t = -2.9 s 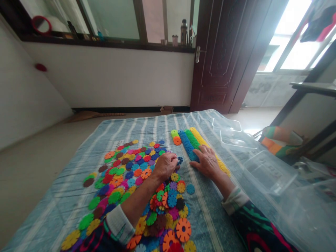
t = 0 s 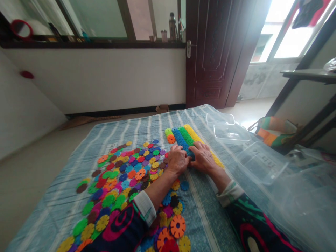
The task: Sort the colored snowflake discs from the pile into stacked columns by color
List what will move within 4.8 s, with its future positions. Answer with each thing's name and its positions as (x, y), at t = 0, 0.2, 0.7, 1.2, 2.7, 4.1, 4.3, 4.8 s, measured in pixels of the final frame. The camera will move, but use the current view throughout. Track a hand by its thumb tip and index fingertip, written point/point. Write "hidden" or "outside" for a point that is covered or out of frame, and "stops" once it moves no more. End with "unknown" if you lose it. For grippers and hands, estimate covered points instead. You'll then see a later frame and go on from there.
left hand: (190, 159)/(187, 161) (188, 160)/(187, 162) (186, 161)/(187, 162) (190, 160)/(187, 162) (183, 163)/(184, 164) (180, 152)/(182, 154) (181, 153)/(183, 153) (181, 156)/(184, 157)

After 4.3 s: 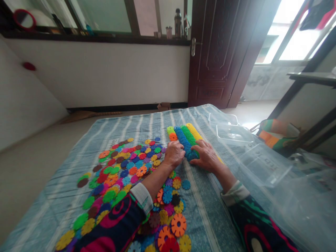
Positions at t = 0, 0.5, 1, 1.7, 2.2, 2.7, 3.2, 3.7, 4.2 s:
left hand: (183, 152)/(184, 152) (182, 155)/(185, 156) (183, 155)/(185, 156) (186, 156)/(186, 159) (177, 161)/(177, 165) (103, 184)/(105, 188) (86, 200)/(91, 200) (86, 203)/(93, 198) (92, 211)/(94, 204)
right hand: (191, 162)/(190, 150) (191, 160)/(190, 150) (190, 159)/(190, 149) (191, 160)/(190, 149) (193, 160)/(191, 149) (195, 162)/(192, 152) (196, 164)/(194, 153) (192, 166)/(190, 155) (173, 186)/(169, 177)

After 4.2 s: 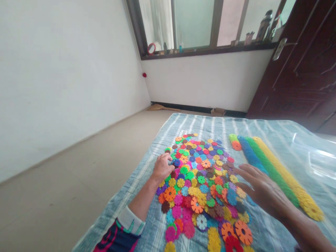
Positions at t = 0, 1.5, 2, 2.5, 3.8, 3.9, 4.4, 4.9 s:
right hand: (237, 183)/(233, 173) (253, 170)/(253, 158) (254, 170)/(254, 160) (255, 172)/(255, 160) (256, 173)/(256, 162) (257, 173)/(257, 163) (258, 176)/(257, 166) (260, 179)/(258, 167)

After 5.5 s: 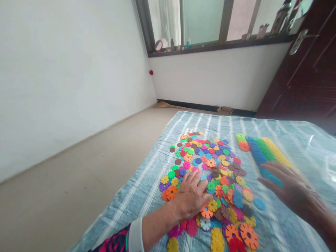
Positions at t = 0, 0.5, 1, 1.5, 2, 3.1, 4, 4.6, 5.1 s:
blue snowflake disc: hidden hidden hidden hidden (201, 166) (243, 159) (268, 160) hidden hidden
left hand: (211, 196)/(206, 184) (209, 196)/(210, 196) (185, 181)/(190, 182) (179, 181)/(183, 181) (201, 166)/(197, 169) (241, 157)/(239, 160) (263, 159)/(267, 164) (254, 162)/(259, 164) (210, 164)/(211, 168)
right hand: (261, 181)/(260, 168) (239, 204)/(236, 189) (240, 202)/(237, 189) (240, 200)/(237, 189) (253, 184)/(250, 178) (263, 175)/(265, 164) (262, 176)/(266, 164) (263, 176)/(266, 164) (266, 177)/(267, 167)

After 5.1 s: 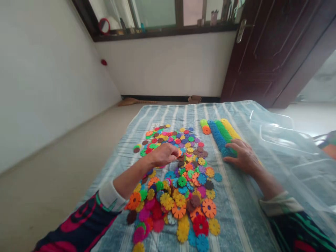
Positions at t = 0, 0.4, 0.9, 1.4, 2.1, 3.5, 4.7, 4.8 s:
teal blue snowflake disc: (171, 175) (171, 175) (170, 176) (169, 166) (222, 160) (225, 152) hidden hidden
left hand: (174, 160)/(176, 163) (167, 176)/(165, 179) (166, 178)/(164, 175) (167, 166)/(163, 166) (196, 177)/(193, 183) (224, 154)/(220, 139) (141, 155)/(144, 152) (140, 155)/(143, 153)
right hand: (225, 156)/(225, 147) (225, 156)/(225, 147) (226, 156)/(226, 147) (224, 154)/(225, 146) (226, 159)/(225, 164) (222, 157)/(225, 144) (188, 187)/(185, 171) (187, 188)/(184, 172)

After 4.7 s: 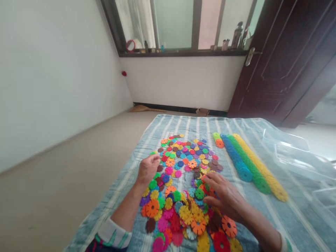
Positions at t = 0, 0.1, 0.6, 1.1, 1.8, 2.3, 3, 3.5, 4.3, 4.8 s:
left hand: (159, 160)/(160, 158) (158, 161)/(160, 159) (169, 169)/(169, 159) (183, 180)/(185, 172) (185, 161)/(184, 153) (180, 160)/(179, 155) (175, 159)/(174, 156) (191, 158)/(188, 149) (191, 166)/(189, 156) (196, 153)/(197, 149)
right hand: (205, 198)/(201, 182) (204, 199)/(200, 182) (206, 207)/(201, 191) (219, 204)/(214, 192) (216, 200)/(215, 192) (216, 200)/(214, 191) (216, 197)/(215, 189) (216, 197)/(214, 190) (216, 195)/(213, 189) (216, 193)/(212, 188)

